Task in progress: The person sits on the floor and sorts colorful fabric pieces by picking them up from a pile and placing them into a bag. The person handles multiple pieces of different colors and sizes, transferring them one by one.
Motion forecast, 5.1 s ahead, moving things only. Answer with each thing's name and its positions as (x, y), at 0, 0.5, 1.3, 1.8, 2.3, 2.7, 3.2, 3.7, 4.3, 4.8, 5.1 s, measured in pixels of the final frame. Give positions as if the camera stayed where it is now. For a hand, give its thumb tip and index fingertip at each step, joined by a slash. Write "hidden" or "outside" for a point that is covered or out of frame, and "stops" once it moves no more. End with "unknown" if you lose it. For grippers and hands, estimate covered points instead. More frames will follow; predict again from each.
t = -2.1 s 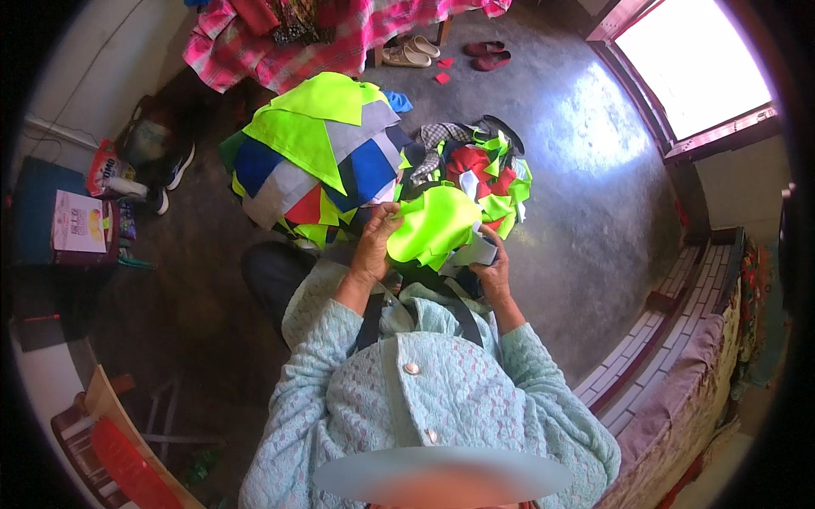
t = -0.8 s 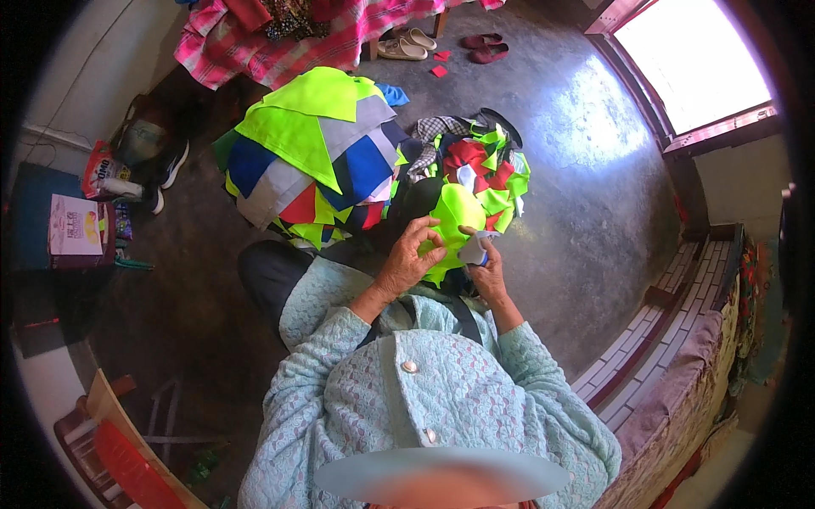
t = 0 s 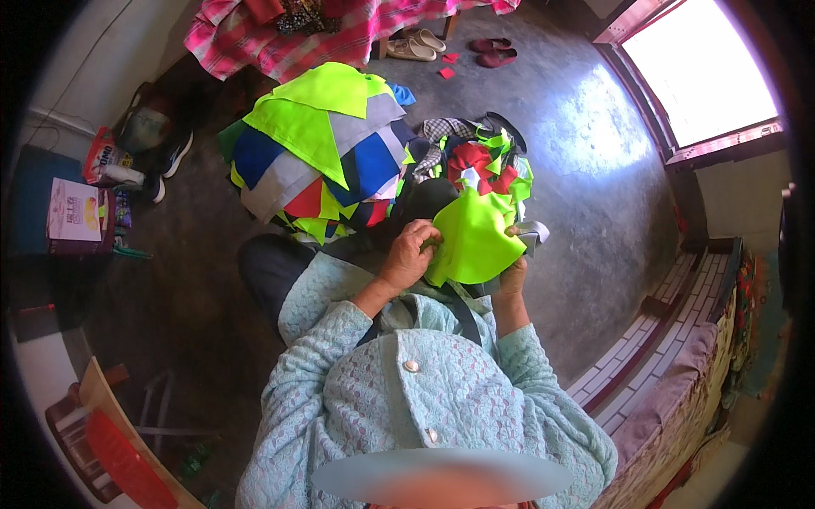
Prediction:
large neon green fabric piece: (474, 237) (451, 228) (470, 260) (443, 279) (296, 185) (263, 158) (254, 160) (266, 170) (273, 175) stops
blue fabric piece: hidden (458, 263) (464, 239) (467, 226) (454, 231) (453, 230) (456, 228) (457, 229) (466, 227) (480, 219) (482, 218)
left hand: (432, 247)/(436, 238) (435, 236)/(438, 231) (438, 294)/(439, 288) (425, 296)/(438, 277) (344, 191)/(353, 169) (280, 180)/(267, 170) (316, 186)/(258, 170) (277, 210)/(240, 206) (412, 238)/(394, 207) (425, 254)/(429, 244) (410, 253)/(419, 239)
right hand: (510, 241)/(508, 234) (450, 263)/(440, 244) (514, 224)/(507, 223) (453, 247)/(455, 211) (448, 243)/(455, 214) (448, 240)/(455, 213) (449, 239)/(457, 212) (450, 239)/(458, 212) (452, 232)/(460, 209) (464, 218)/(462, 216) (468, 217)/(464, 217)

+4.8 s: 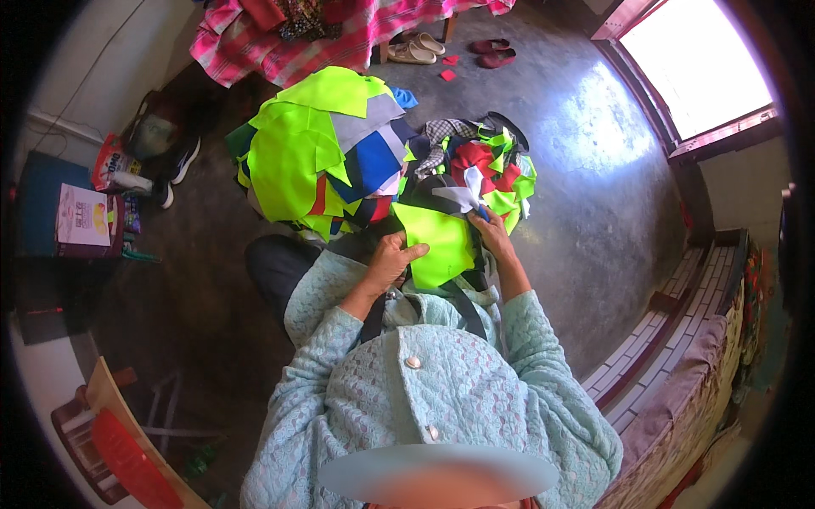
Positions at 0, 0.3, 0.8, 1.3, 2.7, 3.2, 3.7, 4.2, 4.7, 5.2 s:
medium neon green fabric piece: (437, 244) (428, 245) (337, 182) (343, 118) (348, 126) stops
small neon green fabric piece: hidden hidden (443, 256) (440, 253) (447, 253) (443, 251) (374, 206) (289, 147) (274, 149) (198, 123)
left hand: (428, 248)/(432, 239) (413, 247)/(422, 233) (321, 182)/(328, 157) (330, 130)/(326, 119) (426, 234)/(424, 220) (426, 257)/(430, 247) (354, 208)/(364, 192) (275, 151)/(287, 144) (280, 154)/(276, 146) (207, 126)/(195, 125)
right hand: (467, 213)/(464, 212) (471, 212)/(467, 213) (467, 221)/(473, 217) (466, 222)/(471, 215) (474, 218)/(470, 212) (474, 212)/(469, 216) (469, 219)/(475, 213) stops

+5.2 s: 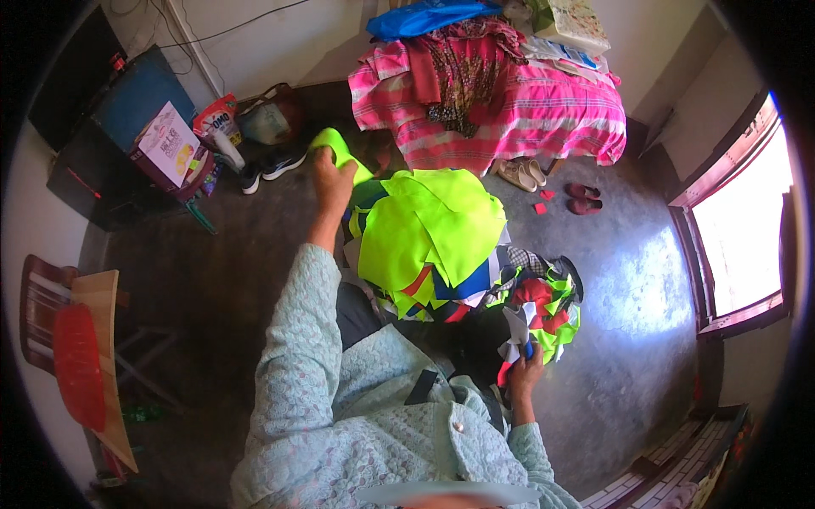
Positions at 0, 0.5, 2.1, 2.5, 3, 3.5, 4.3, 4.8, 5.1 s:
small neon green fabric piece: (336, 150) (375, 193) stops
red fabric piece: (503, 373) (502, 376) (497, 370) (486, 345) (447, 299) (441, 197) (422, 209) stops
wide gray fabric piece: hidden hidden hidden hidden hidden hidden hidden (505, 351) (489, 353)
blue fabric piece: (528, 350) (528, 351) hidden hidden hidden hidden hidden hidden (505, 372)
left hand: (350, 163)/(339, 154) (381, 210)/(404, 190) (495, 374)/(492, 354) (476, 336)/(483, 332) (434, 283)/(442, 279) (414, 188)/(418, 183) (410, 253)/(406, 246) (499, 363)/(495, 339) (485, 338)/(482, 335)

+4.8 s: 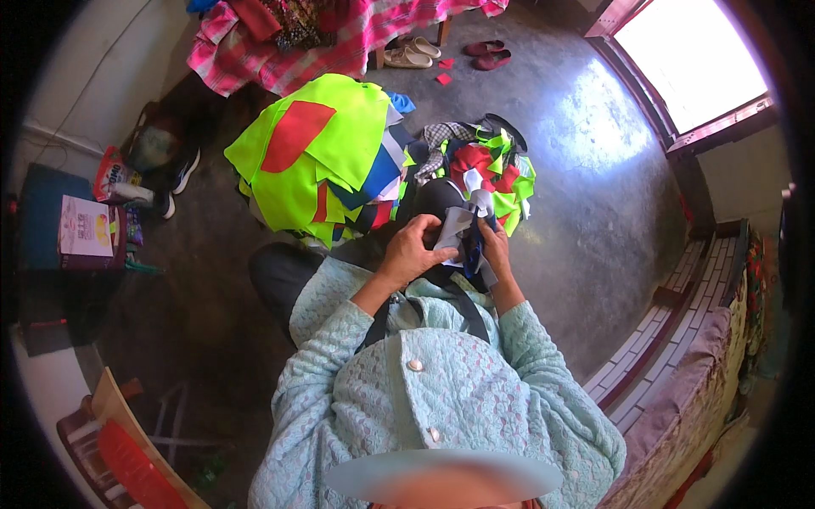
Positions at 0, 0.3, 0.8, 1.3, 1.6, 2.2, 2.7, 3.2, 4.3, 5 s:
wide gray fabric piece: (455, 232) (442, 240) (434, 231) (435, 216) (442, 216) (436, 213) (404, 196) (376, 152) (365, 147) (365, 147)
long notched gray fabric piece: hidden hidden hidden hidden hidden hidden (485, 236) (440, 213) (276, 182) (272, 189)
blue fabric piece: hidden (469, 252) (474, 245) (478, 249) (480, 248) (480, 244) (479, 265) (485, 245) (486, 233) (487, 231)
left hand: (450, 248)/(435, 224) (426, 227)/(422, 226) (394, 214)/(406, 217) (406, 224)/(397, 210) (421, 237)/(409, 202) (415, 217)/(415, 210) (388, 198)/(388, 177) (372, 150)/(371, 128) (252, 207)/(252, 197) (323, 166)/(293, 150)
right hand: (479, 218)/(473, 217) (488, 218)/(479, 217) (495, 217)/(486, 217) (501, 218)/(490, 217) (501, 219)/(489, 217) (506, 221)/(495, 214) (504, 226)/(497, 222) (490, 230)/(489, 225) (482, 230)/(485, 229) (481, 231)/(486, 228)

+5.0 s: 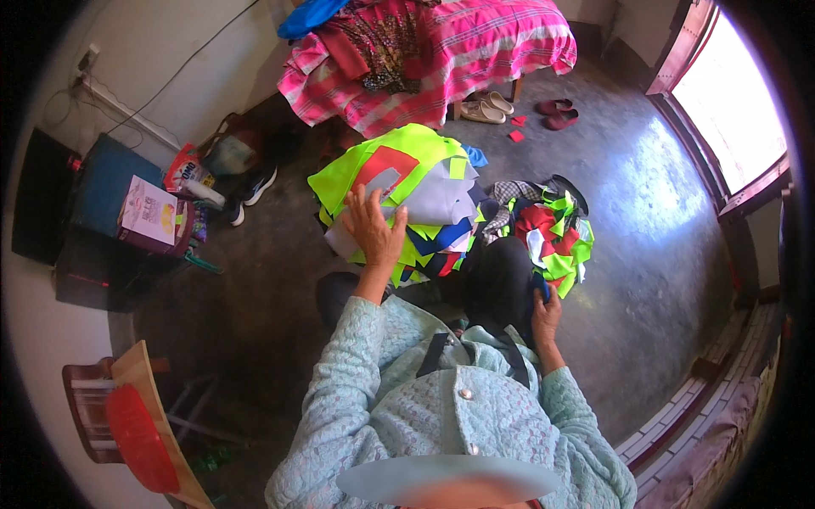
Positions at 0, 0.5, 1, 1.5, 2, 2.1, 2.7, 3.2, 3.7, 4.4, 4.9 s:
blue fabric piece: (541, 290) (543, 290) (531, 312) (515, 304) (514, 290) (510, 291) (468, 238) (427, 178) stops
left hand: (401, 210)/(375, 191) (429, 209)/(392, 180) (492, 282)/(486, 264) (513, 330)/(504, 300) (505, 313)/(493, 294) (501, 308)/(491, 292) (469, 225)/(466, 228) (414, 176)/(408, 168) (422, 179)/(418, 156) (431, 188)/(428, 161) (433, 193)/(428, 165)
right hand: (537, 289)/(541, 287) (540, 287)/(541, 284) (550, 284)/(536, 273) (539, 285)/(527, 272) (506, 290)/(506, 277) (502, 292)/(504, 278) (513, 288)/(517, 279) (510, 287)/(512, 281) (506, 287)/(508, 281) (535, 282)/(531, 277) (534, 282)/(532, 279)

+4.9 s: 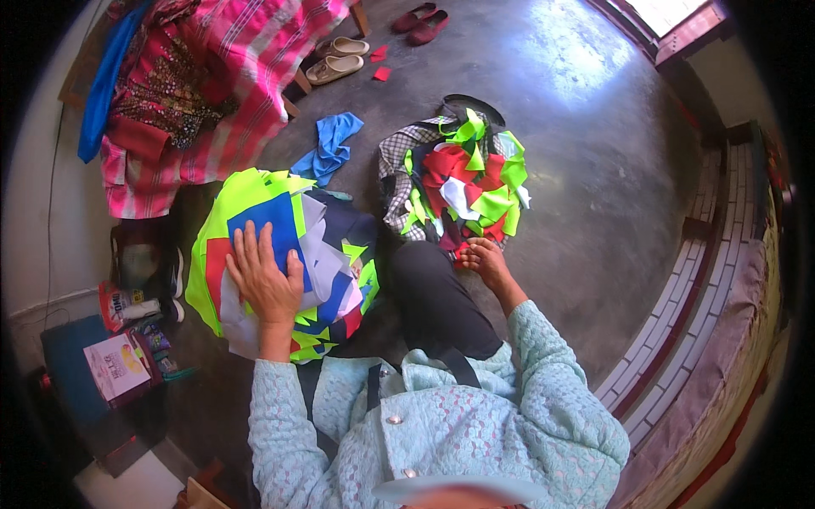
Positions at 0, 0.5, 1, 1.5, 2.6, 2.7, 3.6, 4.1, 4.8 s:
dark navy fabric piece: hidden hidden (431, 153) (446, 171) (494, 225) (470, 264) (408, 270) (403, 263) (372, 266)
bunch of red fabric scraps: hidden hidden hidden hidden (529, 293) (513, 323) (442, 299) (441, 297) (427, 291)
left hand: (290, 253)/(266, 224) (293, 259)/(267, 230) (295, 262)/(270, 240) (295, 260)/(272, 239) (292, 245)/(264, 223) (292, 244)/(262, 224) (441, 332)/(413, 304) (429, 312)/(409, 293) (338, 257)/(339, 251)
right hand: (472, 244)/(468, 240) (453, 205)/(455, 188) (429, 192)/(414, 161) (451, 181)/(449, 176) (539, 230)/(521, 226) (503, 281)/(501, 263) (426, 330)/(426, 310) (430, 318)/(432, 295) (431, 320)/(427, 303)

